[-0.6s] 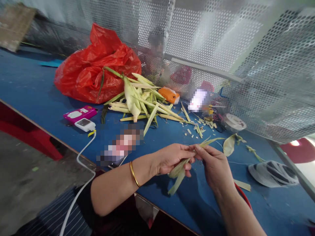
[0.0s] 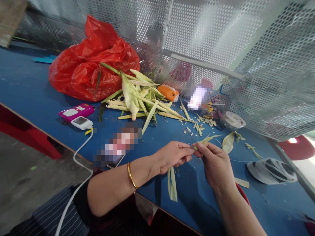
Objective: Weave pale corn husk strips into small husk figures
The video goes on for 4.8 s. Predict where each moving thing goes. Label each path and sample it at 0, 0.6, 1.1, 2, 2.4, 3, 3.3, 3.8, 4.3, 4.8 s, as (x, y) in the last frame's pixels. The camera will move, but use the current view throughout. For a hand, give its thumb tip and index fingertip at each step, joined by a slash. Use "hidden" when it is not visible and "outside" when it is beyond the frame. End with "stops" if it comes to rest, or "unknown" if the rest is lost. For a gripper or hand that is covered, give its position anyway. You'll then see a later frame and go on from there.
bundle of pale corn husk strips: (173, 165) (169, 155) (169, 155) (175, 156) (171, 158) (179, 152) (170, 153) (179, 165) (169, 156) (169, 156)
short thin white thread: hidden (187, 147) (186, 146) (191, 145) (195, 145) (196, 146) (189, 144) (198, 160) (189, 146) (188, 145)
left hand: (197, 148)/(199, 157) (182, 132)/(184, 135) (180, 137)/(185, 141) (190, 139)/(188, 145) (187, 144)/(189, 150) (193, 142)/(195, 151) (184, 136)/(188, 143) (195, 165)/(196, 173) (186, 137)/(188, 143) (184, 138)/(187, 144)
right hand: (196, 142)/(196, 150) (193, 143)/(191, 141) (189, 142)/(190, 144) (193, 143)/(193, 147) (200, 144)/(200, 148) (197, 145)/(198, 152) (193, 149)/(191, 153) (196, 151)/(198, 158) (193, 150)/(191, 155) (192, 155)/(189, 159)

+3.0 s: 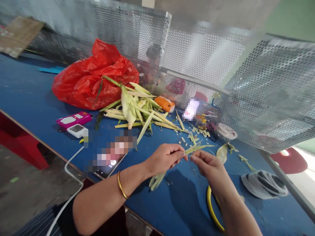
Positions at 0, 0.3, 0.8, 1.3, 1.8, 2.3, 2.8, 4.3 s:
bundle of pale corn husk strips: (172, 163) (164, 163) (173, 176) (163, 166) (164, 166) (171, 172) (163, 167) (163, 167)
short thin white thread: (189, 157) (183, 155) (191, 171) (182, 156) (182, 155) (193, 165) (179, 155) (179, 157)
left hand: (186, 152)/(188, 161) (178, 146)/(182, 153) (188, 176)/(189, 185) (180, 147)/(181, 153) (178, 148)/(181, 155) (193, 165)/(192, 174) (180, 148)/(180, 153) (181, 150)/(182, 154)
right hand: (190, 155)/(192, 163) (187, 160)/(184, 164) (189, 161)/(192, 169) (186, 160)/(184, 165) (185, 165)/(181, 170) (195, 156)/(196, 160) (186, 156)/(184, 161) (182, 162)/(179, 168)

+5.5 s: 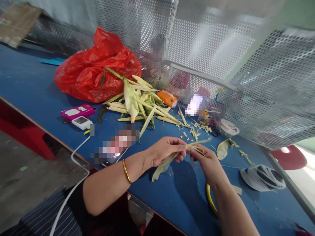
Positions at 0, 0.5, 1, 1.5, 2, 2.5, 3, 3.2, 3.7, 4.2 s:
bundle of pale corn husk strips: (170, 159) (164, 161) (168, 158) (170, 157) (167, 161) (176, 159) (172, 183) (171, 184) (169, 182) (167, 182)
short thin white thread: (188, 149) (179, 150) (181, 146) (183, 146) (186, 148) (187, 151) (176, 162) (177, 157) (174, 151) (172, 152)
left hand: (192, 147)/(187, 150) (183, 142)/(181, 145) (185, 141)/(183, 142) (186, 143)/(184, 143) (184, 146)/(184, 148) (186, 160)/(184, 162) (171, 168)/(161, 178) (170, 153)/(175, 150) (172, 151)/(171, 154) (171, 150)/(172, 153)
right hand: (188, 148)/(189, 155) (184, 153)/(181, 157) (183, 148)/(181, 147) (184, 147)/(182, 150) (191, 147)/(191, 153) (199, 144)/(201, 150) (184, 152)/(185, 154) (182, 152)/(183, 155) (178, 153)/(176, 152) (172, 158)/(171, 158)

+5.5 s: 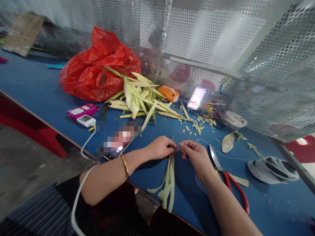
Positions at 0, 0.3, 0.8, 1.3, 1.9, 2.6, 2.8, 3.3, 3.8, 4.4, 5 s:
bundle of pale corn husk strips: (169, 176) (169, 175) (169, 175) (170, 175) (171, 178) (166, 172) (166, 172) (167, 171) (167, 171) (168, 171) (167, 168)
left hand: (173, 151)/(178, 154) (178, 147)/(178, 152) (177, 145)/(177, 147) (177, 147)/(176, 146) (176, 151)/(178, 149) (172, 145)/(172, 147) (173, 144)/(173, 144) (175, 144)/(174, 145) (174, 143)/(175, 145) stops
right hand: (178, 142)/(180, 149) (183, 141)/(181, 137) (178, 147)/(178, 151) (177, 152)/(176, 156) (177, 148)/(172, 143) (176, 148)/(173, 145) (177, 147)/(172, 144) (178, 144)/(177, 146) (176, 146)/(176, 147) (176, 146)/(174, 145) (177, 143)/(176, 145)

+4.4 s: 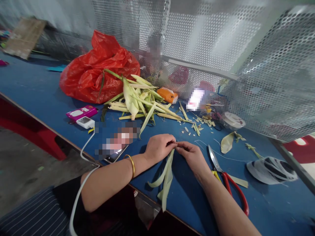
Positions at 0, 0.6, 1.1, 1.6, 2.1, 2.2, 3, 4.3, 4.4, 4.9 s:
bundle of pale corn husk strips: (167, 172) (166, 170) (165, 169) (167, 167) (173, 171) (173, 171) (176, 168) (175, 174) (175, 174) (176, 177)
right hand: (175, 147)/(173, 146) (176, 144)/(175, 146) (178, 143)/(177, 142) (173, 150)/(178, 142) (175, 142)/(175, 148) (177, 142)/(177, 148) (185, 141)/(188, 146) (182, 141)/(181, 148) (181, 141)/(181, 151) (179, 146)/(176, 139)

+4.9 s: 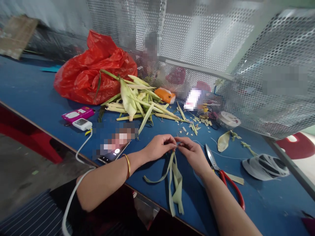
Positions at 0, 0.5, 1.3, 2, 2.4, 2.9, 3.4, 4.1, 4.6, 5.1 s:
left hand: (177, 146)/(175, 147) (178, 143)/(174, 144) (178, 140)/(173, 143) (175, 143)/(175, 146) (181, 146)/(174, 148) (175, 144)/(175, 144) (175, 148)/(175, 147) (169, 145)/(171, 145) (171, 144)/(172, 145) (172, 144)/(171, 145)
right hand: (177, 146)/(174, 139) (177, 142)/(178, 147) (178, 140)/(180, 148) (177, 141)/(177, 145) (177, 141)/(177, 145) (173, 148)/(175, 153) (179, 143)/(175, 139) (175, 146)/(172, 143) (174, 147)/(171, 144) (175, 144)/(174, 145)

